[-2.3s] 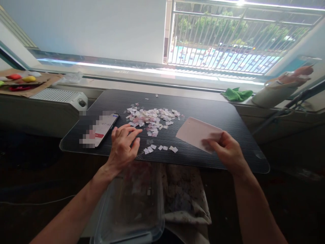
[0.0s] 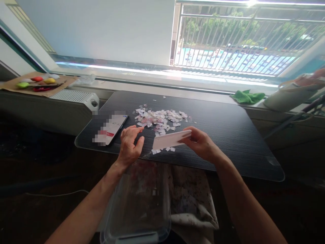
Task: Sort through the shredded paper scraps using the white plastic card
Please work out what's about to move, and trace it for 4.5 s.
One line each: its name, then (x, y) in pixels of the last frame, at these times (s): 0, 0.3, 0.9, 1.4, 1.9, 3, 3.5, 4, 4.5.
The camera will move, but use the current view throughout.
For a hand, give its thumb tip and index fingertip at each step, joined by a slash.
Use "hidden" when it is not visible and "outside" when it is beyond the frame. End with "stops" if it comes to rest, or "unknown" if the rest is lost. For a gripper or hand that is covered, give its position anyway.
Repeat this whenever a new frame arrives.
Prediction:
white plastic card: (171, 140) (187, 144) (209, 138) (204, 151) (208, 150) (205, 152) (198, 146) (191, 145) (199, 152)
small cluster of paper scraps: (163, 150) (177, 153) (179, 155) (178, 159) (178, 159) (177, 159) (177, 159) (181, 163) (183, 166)
left hand: (142, 137)/(144, 129) (142, 137)/(144, 129) (142, 137)/(145, 129) (142, 137)/(144, 129) (142, 137)/(143, 129) (142, 137)/(143, 129) (143, 137)/(144, 129) (145, 141)/(147, 130) (174, 178)/(175, 153)
right hand: (181, 140)/(181, 138) (195, 143)/(196, 142) (216, 142)/(218, 140) (212, 154)/(210, 151) (217, 155)/(218, 152) (215, 153)/(215, 150) (207, 148)/(209, 146) (199, 145)/(199, 142) (209, 154)/(211, 153)

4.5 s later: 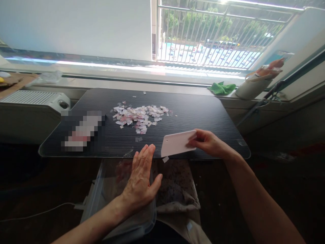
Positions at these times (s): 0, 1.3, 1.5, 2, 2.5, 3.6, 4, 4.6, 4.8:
white plastic card: (179, 143) (154, 141) (156, 139) (154, 138) (164, 141) (166, 136) (165, 125) (165, 125) (166, 121)
left hand: (157, 172)/(154, 147) (126, 155)/(131, 146) (122, 156)/(126, 148) (124, 157)/(127, 149) (129, 152)/(134, 148) (122, 145)/(127, 141) (129, 138)/(134, 135) stops
right hand: (187, 144)/(189, 143) (161, 145)/(163, 143) (162, 144)/(164, 143) (162, 142)/(164, 141) (170, 146)/(172, 143) (171, 138)/(173, 136) (171, 127)/(172, 128) (171, 126)/(172, 124) (172, 125)/(173, 123)

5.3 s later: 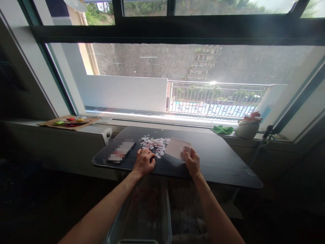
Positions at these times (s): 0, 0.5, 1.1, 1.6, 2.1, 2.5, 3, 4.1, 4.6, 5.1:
white plastic card: (178, 149) (178, 149) (180, 150) (180, 151) (180, 151) (184, 146) (180, 150) stops
right hand: (184, 149)/(183, 149) (185, 151)/(183, 150) (187, 152)/(185, 151) (188, 152)/(186, 152) (187, 151)/(186, 151) (189, 146)/(190, 146) (186, 152)/(187, 148) stops

